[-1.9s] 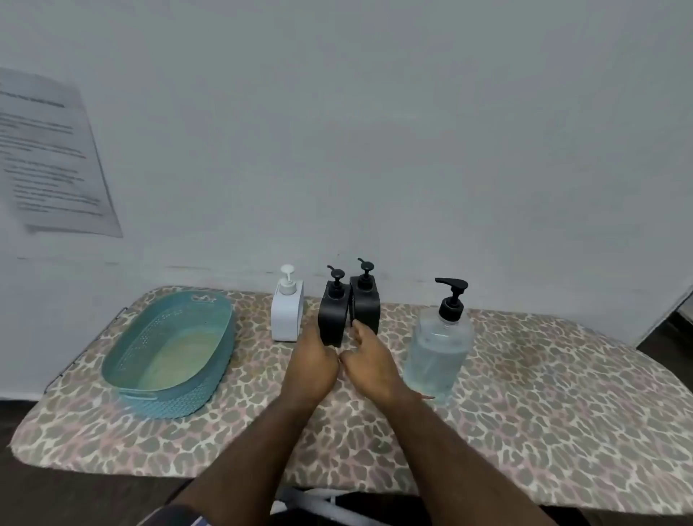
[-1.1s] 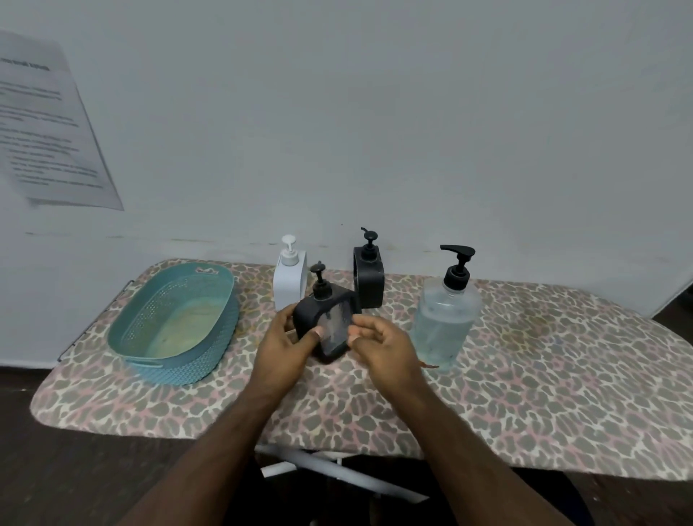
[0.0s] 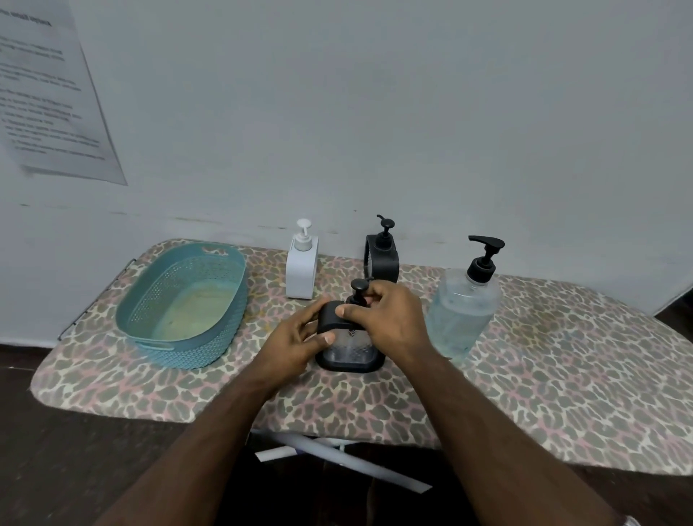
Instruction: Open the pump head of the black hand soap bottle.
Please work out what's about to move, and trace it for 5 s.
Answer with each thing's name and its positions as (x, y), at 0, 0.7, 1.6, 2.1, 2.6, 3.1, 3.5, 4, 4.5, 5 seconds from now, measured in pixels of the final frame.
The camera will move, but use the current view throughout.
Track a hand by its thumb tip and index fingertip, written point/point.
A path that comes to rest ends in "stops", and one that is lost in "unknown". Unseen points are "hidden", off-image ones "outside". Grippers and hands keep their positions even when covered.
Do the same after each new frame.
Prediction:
small black pump head: (358, 294) (355, 292) (356, 290) (356, 292) (354, 290) (358, 290) (376, 277) (406, 274) (422, 294) (433, 338)
right hand: (339, 310)/(352, 301) (344, 308)/(362, 279) (345, 305)/(359, 278) (342, 306)/(362, 263) (347, 306)/(362, 259) (340, 302)/(370, 258) (368, 283)/(385, 249) (398, 278)/(427, 238) (417, 299)/(444, 258) (434, 344)/(450, 318)

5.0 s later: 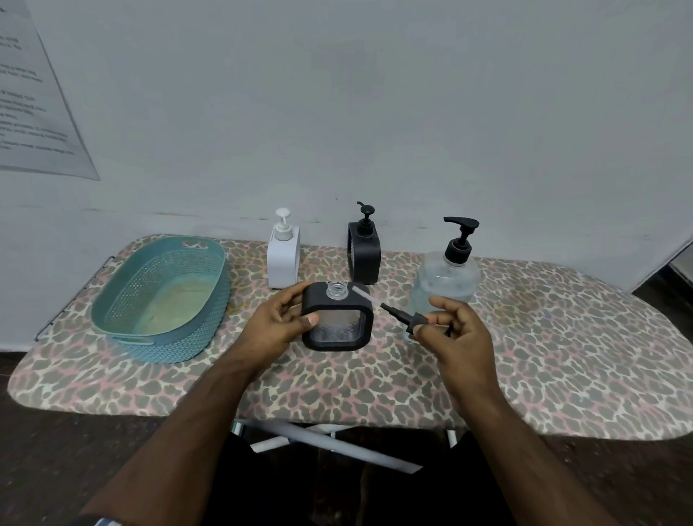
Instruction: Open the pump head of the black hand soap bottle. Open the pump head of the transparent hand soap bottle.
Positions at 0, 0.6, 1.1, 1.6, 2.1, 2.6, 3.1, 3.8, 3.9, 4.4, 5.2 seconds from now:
small black pump head: (413, 321) (409, 352) (404, 351) (412, 355) stops
transparent soap bottle: (445, 287) (445, 287) (445, 287) (445, 287) (458, 296) (461, 293) (458, 295) stops
large black pump head with long tube: (460, 242) (460, 242) (460, 242) (460, 242) (460, 237) (460, 236) (460, 237) (459, 235) (460, 236) (499, 207) (561, 213)
left hand: (315, 321)/(315, 288) (321, 330)/(319, 293) (330, 334)/(322, 289) (322, 285)/(312, 263) (455, 291)/(425, 240) (448, 282)/(429, 244) (449, 283)/(428, 244) (449, 284)/(427, 245) (448, 284)/(428, 245) (447, 285)/(426, 244) (453, 286)/(430, 246)
right hand: (414, 326)/(429, 300) (407, 359)/(420, 347) (407, 355)/(418, 348) (447, 302)/(483, 299) (444, 246)/(472, 223) (449, 251)/(464, 211) (448, 252)/(465, 208) (452, 245)/(477, 200) (451, 244)/(477, 200) (482, 216)/(507, 190) (534, 214)/(559, 198)

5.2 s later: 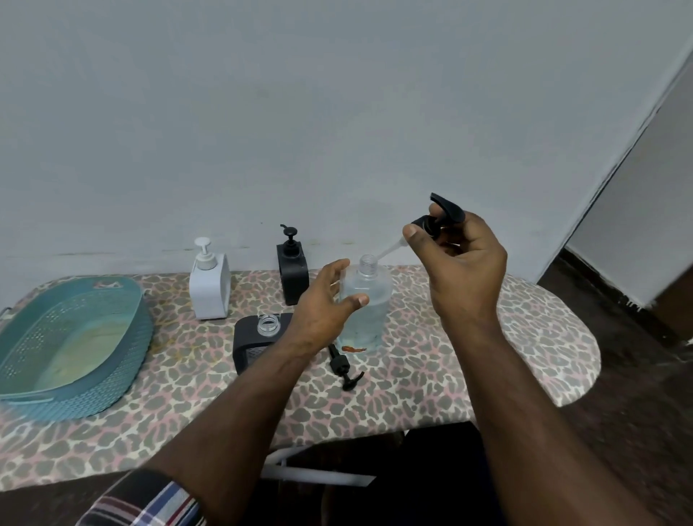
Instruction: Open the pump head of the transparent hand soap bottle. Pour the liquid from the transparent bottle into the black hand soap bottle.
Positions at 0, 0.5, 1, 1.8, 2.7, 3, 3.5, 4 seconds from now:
large black pump head with long tube: (433, 222) (437, 221) (363, 208) (403, 108) (396, 279) (392, 280) (395, 296) (363, 318)
left hand: (369, 295)/(346, 260) (367, 297)/(346, 260) (332, 248)/(334, 227) (336, 274)/(327, 245) (341, 308)/(330, 278) (342, 316)/(330, 284) (348, 328)/(332, 292) (327, 315)/(320, 284)
right hand: (412, 225)/(428, 210) (420, 227)/(439, 205) (358, 226)/(368, 186) (393, 130)/(418, 92) (391, 292)/(396, 281) (380, 298)/(381, 288) (381, 318)/(384, 303) (396, 322)/(391, 287)

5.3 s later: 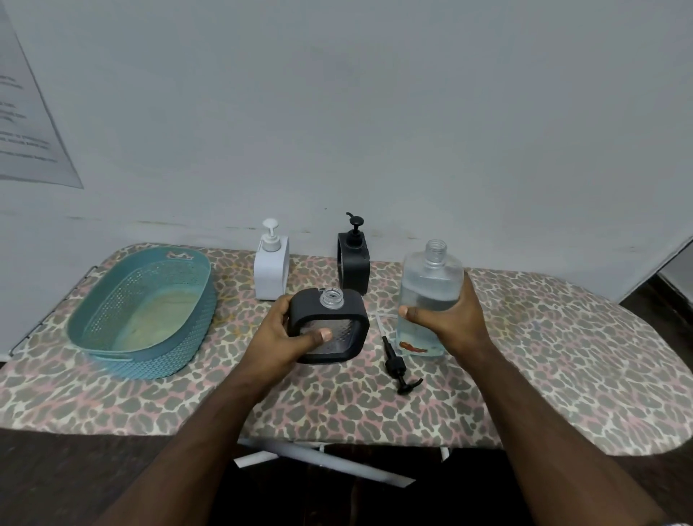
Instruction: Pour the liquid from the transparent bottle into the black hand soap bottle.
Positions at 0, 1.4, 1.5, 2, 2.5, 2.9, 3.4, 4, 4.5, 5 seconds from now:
black soap bottle with clear window: (328, 325) (341, 324) (341, 322) (344, 315) stops
transparent soap bottle: (429, 302) (411, 272) (411, 270) (414, 262) (420, 262) stops
left hand: (330, 335)/(314, 299) (342, 334)/(326, 295) (342, 332)/(327, 294) (346, 323)/(328, 285) stops
right hand: (401, 314)/(432, 270) (407, 300)/(412, 241) (408, 298)/(413, 239) (411, 288)/(414, 231) (414, 285)/(415, 230) (413, 287)/(413, 230) (417, 285)/(416, 228) (419, 282)/(416, 228) stops

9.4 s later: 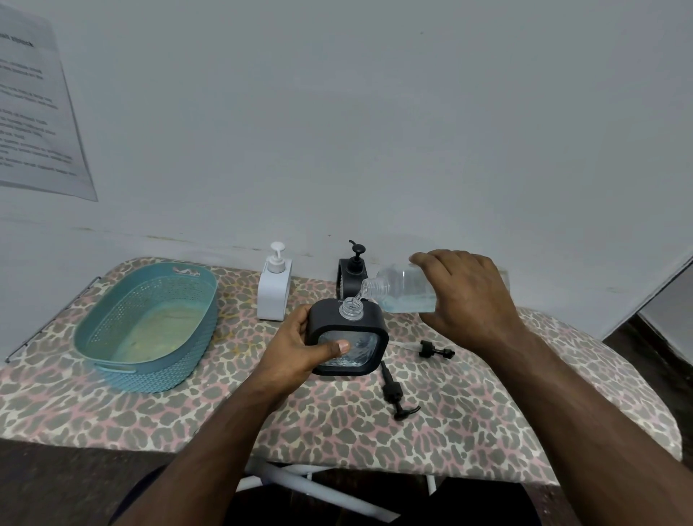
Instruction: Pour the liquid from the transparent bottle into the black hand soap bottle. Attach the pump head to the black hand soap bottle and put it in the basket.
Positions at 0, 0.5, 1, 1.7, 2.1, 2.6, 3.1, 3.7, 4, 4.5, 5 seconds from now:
black soap bottle with clear window: (348, 337) (348, 338) (350, 334) (332, 359) (332, 360) (333, 363) stops
small black pump head: (393, 393) (393, 393) (393, 393) (393, 393) (393, 393) (393, 393) (402, 372) (401, 324) (372, 315) (344, 326) (340, 328)
transparent soap bottle: (423, 289) (422, 289) (417, 284) (452, 341) (450, 339) (448, 353) stops
left hand: (349, 348)/(333, 309) (348, 349)/(333, 310) (350, 345)/(334, 308) (331, 372)/(318, 336) (329, 374)/(317, 337) (330, 378)/(320, 340) (325, 379)/(316, 337) (328, 375)/(319, 336) (326, 373)/(319, 338) (326, 372)/(318, 335) (320, 366)/(316, 336)
right hand: (423, 308)/(419, 259) (421, 309)/(416, 258) (403, 317)/(422, 259) (420, 344)/(450, 312) (421, 350)/(445, 310) (416, 364)/(426, 360) (386, 372)/(399, 370) (384, 340)/(401, 310) (364, 331)/(358, 301) (344, 345)/(328, 308) (324, 352)/(331, 299)

